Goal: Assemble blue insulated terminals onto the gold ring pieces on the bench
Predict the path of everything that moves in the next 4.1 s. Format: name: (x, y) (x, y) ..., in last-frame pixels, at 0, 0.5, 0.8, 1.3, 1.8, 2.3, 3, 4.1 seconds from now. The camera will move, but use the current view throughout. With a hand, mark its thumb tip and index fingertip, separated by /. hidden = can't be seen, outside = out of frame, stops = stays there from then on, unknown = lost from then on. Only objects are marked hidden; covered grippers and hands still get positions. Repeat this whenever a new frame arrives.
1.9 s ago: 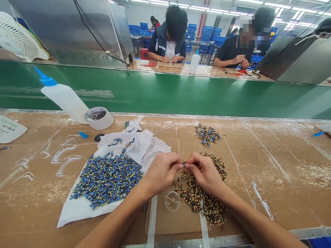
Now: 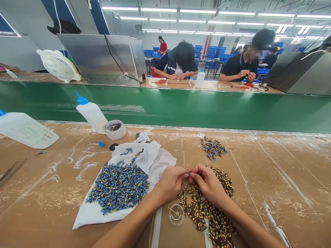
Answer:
blue terminal with gold ring piece: (188, 174) (189, 177) (188, 173) (187, 174) (186, 174) (216, 145) hidden hidden
blue insulated terminal: hidden hidden hidden hidden hidden hidden (137, 152) (185, 177)
left hand: (186, 176)/(190, 185) (185, 179)/(190, 187) (184, 175)/(188, 185) (183, 177)/(187, 185) (184, 177)/(189, 184) (128, 167)/(127, 159) (140, 154)/(140, 157) (187, 181)/(185, 179)
right hand: (191, 174)/(191, 180) (191, 176)/(192, 183) (191, 172)/(189, 176) (188, 173)/(189, 181) (187, 173)/(188, 180) (217, 145)/(217, 143) (216, 151)/(214, 149) (173, 216)/(170, 209)

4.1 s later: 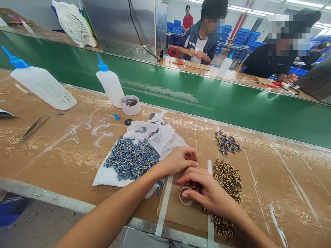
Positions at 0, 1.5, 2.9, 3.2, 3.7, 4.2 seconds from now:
gold ring piece: hidden hidden hidden (216, 159) (212, 159) (204, 160)
thin wooden glue stick: (185, 194) (205, 161) (186, 192) stops
right hand: (184, 194)/(180, 187) (213, 162)/(212, 161) (213, 167)/(208, 165) (219, 159)/(219, 162) (215, 160)/(217, 165) (207, 163)/(206, 163)

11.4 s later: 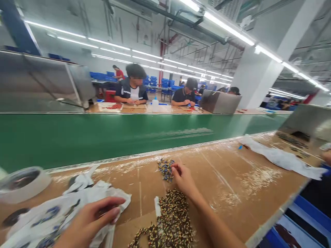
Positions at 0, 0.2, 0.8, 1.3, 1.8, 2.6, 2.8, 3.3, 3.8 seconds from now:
blue insulated terminal: hidden (134, 216) (139, 219) (139, 218) (141, 220) (146, 224) (146, 225) (146, 225) (142, 226)
thin wooden glue stick: outside outside outside outside outside (149, 213) (149, 214) (147, 217) outside
left hand: (122, 209)/(123, 206) (132, 217)/(138, 216) (139, 219)/(144, 218) (139, 218)/(143, 217) (141, 222)/(144, 219) (147, 227)/(149, 225) (147, 227)/(149, 225) (147, 227)/(148, 226) (143, 226)/(146, 225)
right hand: (172, 168)/(170, 168) (165, 180)/(162, 181) outside outside outside (153, 210)/(153, 209) (152, 211)/(151, 210) (150, 215)/(149, 217) outside

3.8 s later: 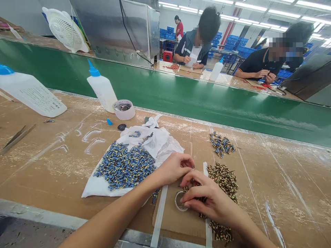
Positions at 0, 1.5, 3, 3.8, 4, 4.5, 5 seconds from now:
blue insulated terminal: (192, 169) (191, 161) (195, 163) (196, 163) (195, 164) (192, 164) (196, 161)
gold ring piece: hidden (213, 150) (207, 158) (199, 163) (198, 164) (194, 164) (198, 160)
left hand: (194, 170)/(196, 171) (197, 163)/(192, 163) (195, 165)/(197, 165) (194, 163)/(196, 167) (194, 164)/(196, 169) (190, 163)/(189, 172) (194, 161)/(193, 168)
right hand: (184, 207)/(180, 209) (218, 151)/(214, 152) (209, 157)/(205, 157) (201, 162)/(197, 164) (200, 163)/(198, 165) (194, 165)/(194, 168) (197, 161)/(197, 163)

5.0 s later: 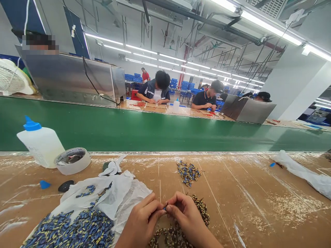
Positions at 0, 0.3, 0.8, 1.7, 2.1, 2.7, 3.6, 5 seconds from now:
blue insulated terminal: (165, 208) (165, 206) (165, 209) (166, 217) (165, 217) (167, 214) (168, 215) (168, 212)
gold ring piece: (167, 205) (168, 204) (167, 206) (168, 214) (167, 214) (169, 211) (171, 211) (170, 209)
left hand: (163, 208)/(164, 219) (165, 208)/(168, 210) (163, 212)/(161, 226) (163, 226)/(164, 234) (162, 224)/(166, 231) (166, 219)/(164, 237) (161, 224)/(162, 230) (166, 217)/(162, 229)
right hand: (165, 208)/(167, 210) (168, 205)/(168, 207) (167, 208)/(167, 206) (167, 216)/(171, 223) (167, 215)/(170, 223) (171, 212)/(170, 215) (169, 213)/(173, 224) (172, 210)/(171, 216)

